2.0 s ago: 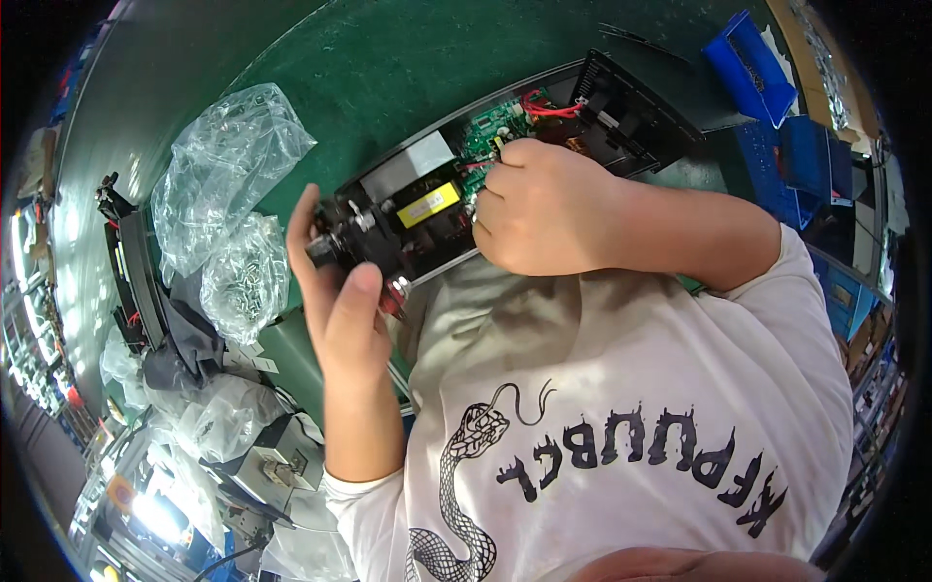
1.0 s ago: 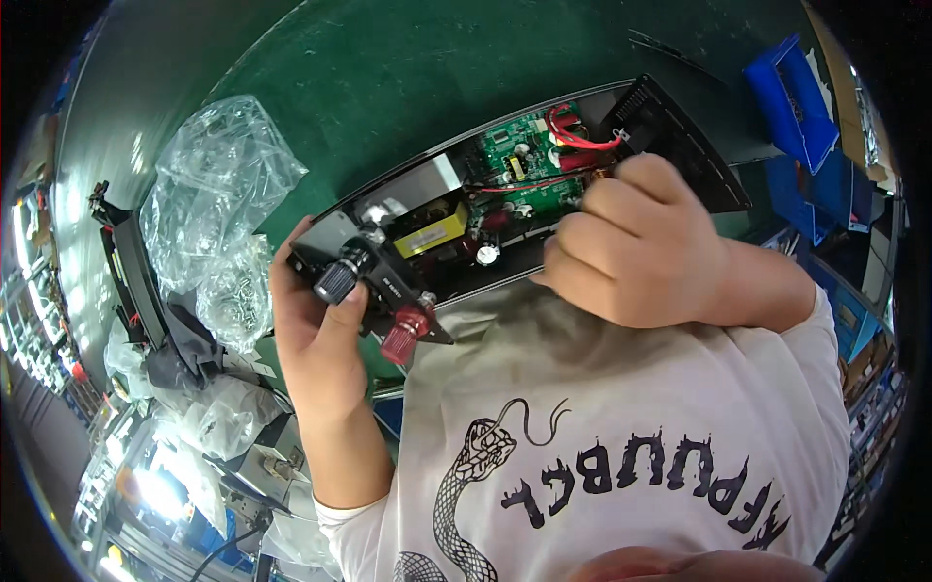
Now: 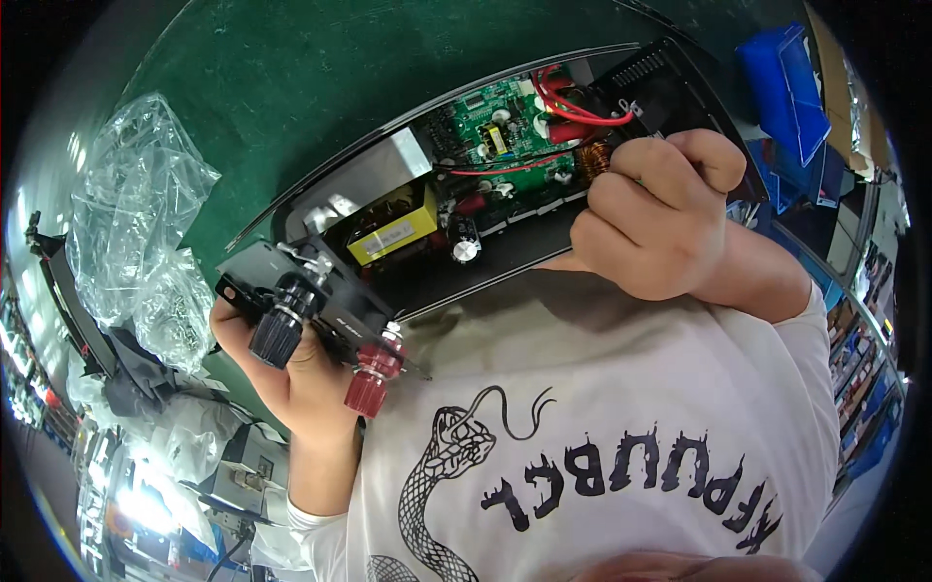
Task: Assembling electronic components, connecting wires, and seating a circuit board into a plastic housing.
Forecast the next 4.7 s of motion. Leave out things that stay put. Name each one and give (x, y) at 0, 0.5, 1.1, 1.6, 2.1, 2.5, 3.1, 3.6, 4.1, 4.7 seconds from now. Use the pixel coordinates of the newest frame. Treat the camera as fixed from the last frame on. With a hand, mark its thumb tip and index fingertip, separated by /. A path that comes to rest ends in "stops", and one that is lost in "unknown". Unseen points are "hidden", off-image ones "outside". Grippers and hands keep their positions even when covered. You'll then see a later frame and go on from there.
black inverter housing with circuit board: (466, 186) (467, 183) (462, 182) (460, 186) (452, 182) (419, 157) (411, 126) (420, 121) stops
left hand: (283, 313)/(246, 280) (241, 309)/(236, 277) (238, 315)/(243, 258) (230, 332)/(241, 271) (247, 332)/(230, 284) (249, 275)/(221, 246) (188, 273)/(192, 249) (222, 317)/(218, 299) (493, 358)/(500, 347) (441, 254)/(458, 233)
right hand: (560, 234)/(614, 232) (607, 223)/(636, 210) (611, 234)/(627, 211) (605, 236)/(628, 218) (601, 234)/(620, 207) (572, 208)/(595, 216) (769, 56)/(759, 44) (789, 50)/(783, 62) (496, 350)/(519, 343) (531, 202)/(521, 182)

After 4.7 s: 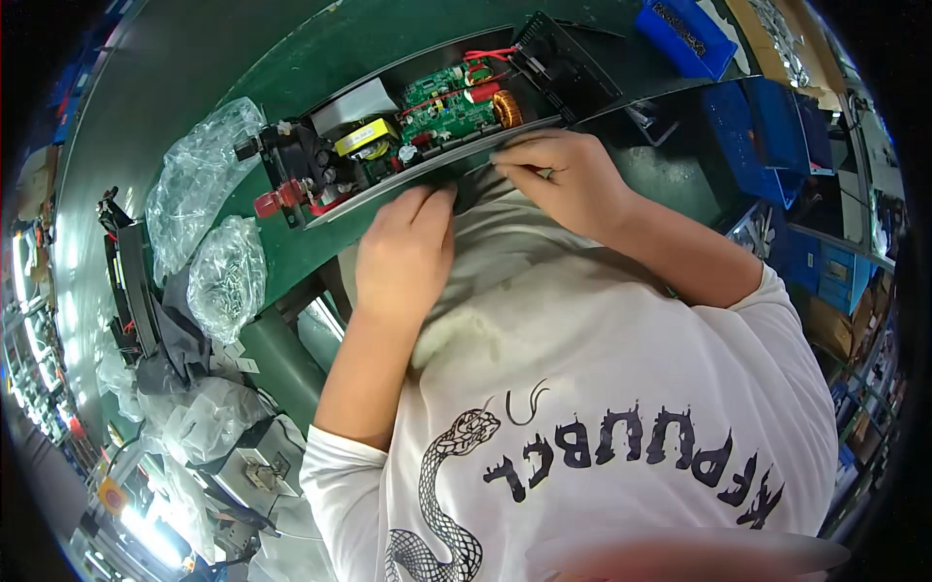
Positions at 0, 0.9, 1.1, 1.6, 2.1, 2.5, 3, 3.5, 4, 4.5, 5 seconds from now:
black inverter housing with circuit board: (419, 125) (419, 125) (418, 123) (419, 124) (416, 122) (420, 122) (420, 119) (421, 114) (418, 118) (380, 108) (373, 117)
left hand: (444, 215)/(453, 192) (440, 194)/(452, 172) (446, 193)/(458, 171) (447, 189)/(455, 174) (443, 193)/(451, 172) (445, 195)/(448, 173) (446, 185)/(435, 164) (443, 182)/(435, 160) (464, 167)/(458, 158) (458, 171)/(447, 141) (248, 286)/(245, 282)
right hand: (508, 172)/(499, 160) (511, 170)/(486, 150) (512, 169)/(498, 154) (497, 157)/(526, 158) (500, 157)/(498, 128) (499, 162)/(494, 134) (508, 158)/(505, 144) (507, 151)/(502, 138) (494, 139)/(497, 139) (475, 100)/(455, 90) (481, 187)/(458, 197)

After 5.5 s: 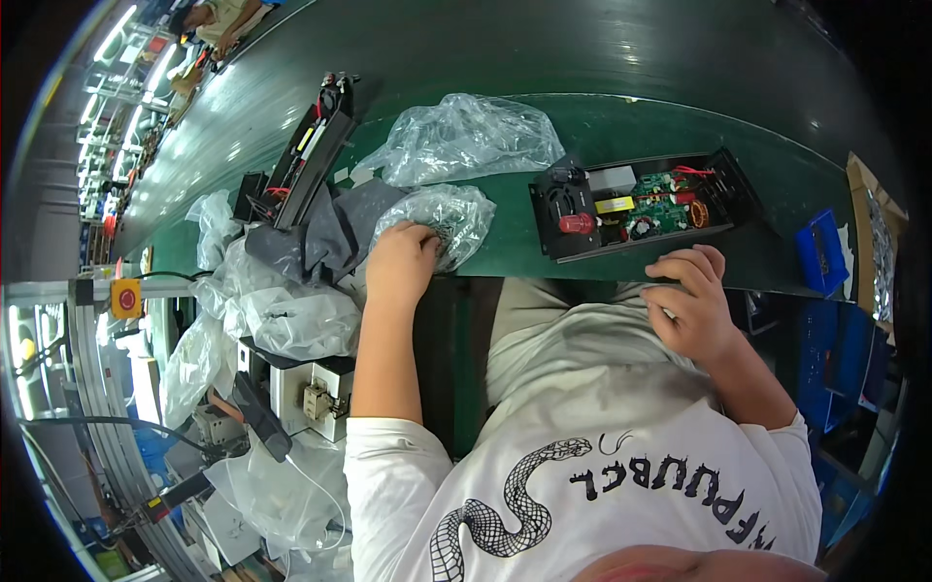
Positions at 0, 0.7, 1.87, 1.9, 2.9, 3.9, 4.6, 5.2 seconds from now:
black inverter housing with circuit board: (641, 205) (641, 205) (641, 205) (641, 205) (641, 205) (630, 95) outside outside
left hand: (432, 241)/(426, 236) (425, 238)/(419, 231) (562, 331)/(547, 330) (560, 329)/(549, 326) (574, 333)/(570, 308) (497, 259)/(491, 256) (511, 247)/(500, 250) (525, 245)/(517, 245)
right hand: (657, 297)/(650, 297) (659, 300)/(655, 294) (610, 293)/(612, 286) (613, 282)/(615, 275) (621, 265)/(625, 259) (634, 155)/(637, 148) (425, 35)/(420, 22) (337, 175)/(322, 159)

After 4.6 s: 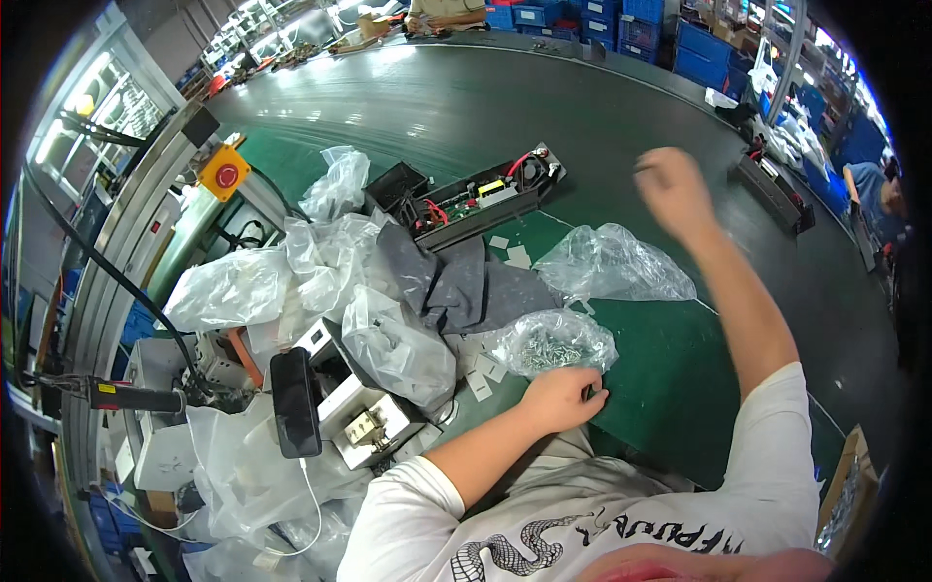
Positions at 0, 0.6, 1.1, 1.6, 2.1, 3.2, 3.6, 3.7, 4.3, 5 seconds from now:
black inverter housing with circuit board: (481, 201) (489, 201) (477, 177) (726, 350) (692, 449) (691, 447) (700, 410) (701, 411) (680, 443) (707, 436)
left hand: (602, 396)/(590, 392) (613, 401)/(604, 395) (614, 402)/(607, 391) (599, 378)/(588, 381) (633, 430)/(611, 396) (604, 489)/(610, 431) (638, 532)/(666, 490) (654, 470)/(670, 429) (609, 429)/(605, 375) (637, 471)/(664, 394)
right hand: (649, 185)/(651, 171) (488, 231)/(484, 207) (488, 208)/(499, 188) (706, 391)/(712, 383) (671, 479)/(675, 475) (676, 477)/(706, 467) (730, 396)/(737, 383) (729, 398)/(727, 390) (710, 426)/(705, 415) (709, 518)/(711, 498)

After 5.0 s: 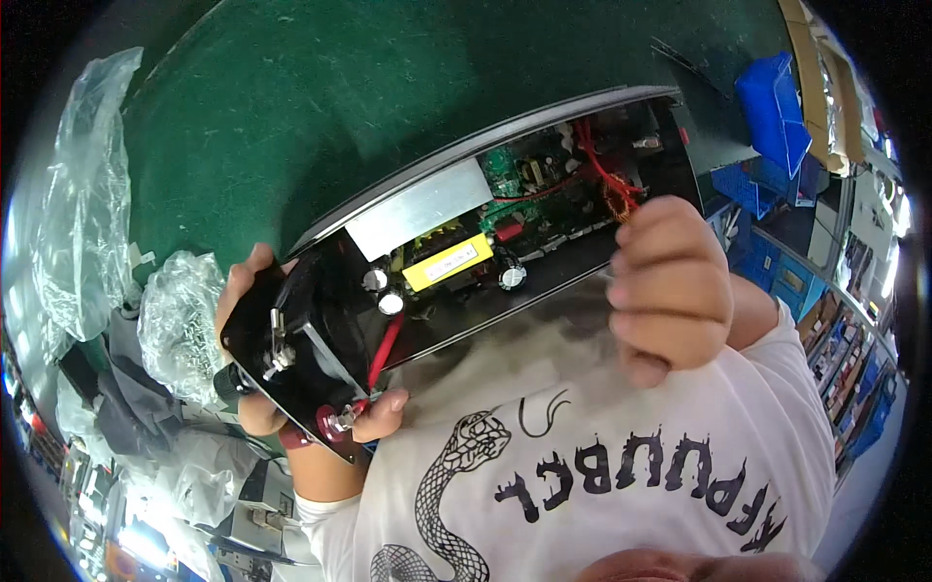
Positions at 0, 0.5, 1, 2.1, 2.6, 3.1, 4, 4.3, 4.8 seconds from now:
black inverter housing with circuit board: (466, 240) (513, 243) (537, 241) (543, 231) (541, 233) (474, 248) (358, 136) (411, 123) (404, 106)
left hand: (410, 388)/(234, 398) (441, 366)/(418, 353) (453, 353)/(485, 317) (465, 366)/(474, 320) (464, 394)/(368, 383) (247, 455)/(238, 267) (335, 259)/(262, 226) (342, 246)/(171, 223) (325, 224)/(181, 182)
right hand: (628, 394)/(614, 316) (717, 426)/(636, 295) (703, 448)/(631, 288) (714, 428)/(645, 290) (711, 412)/(648, 281) (709, 414)/(658, 284) (627, 119)/(625, 79) (742, 73)/(739, 60) (766, 80)/(759, 66)

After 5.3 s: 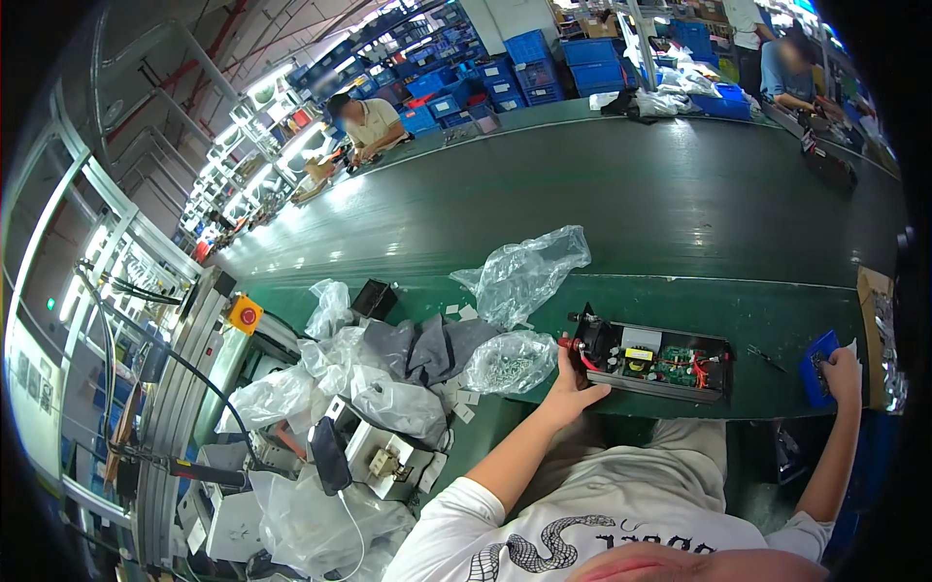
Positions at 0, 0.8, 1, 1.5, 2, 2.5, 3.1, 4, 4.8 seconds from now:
left hand: (607, 389)/(566, 335) (642, 454)/(648, 438) (636, 463)/(646, 452) (637, 449)/(641, 443) (610, 440)/(608, 437) (615, 461)/(611, 457) (618, 462)/(611, 455) (644, 481)/(661, 467) (643, 476)/(663, 456)
right hand: (829, 365)/(834, 367) (654, 447)/(654, 447) (649, 464)/(650, 467) (659, 456)/(659, 448) (745, 404)/(745, 394) (813, 366)/(821, 361) (834, 351)/(839, 362) (661, 476)/(673, 470) (653, 479)/(658, 483)

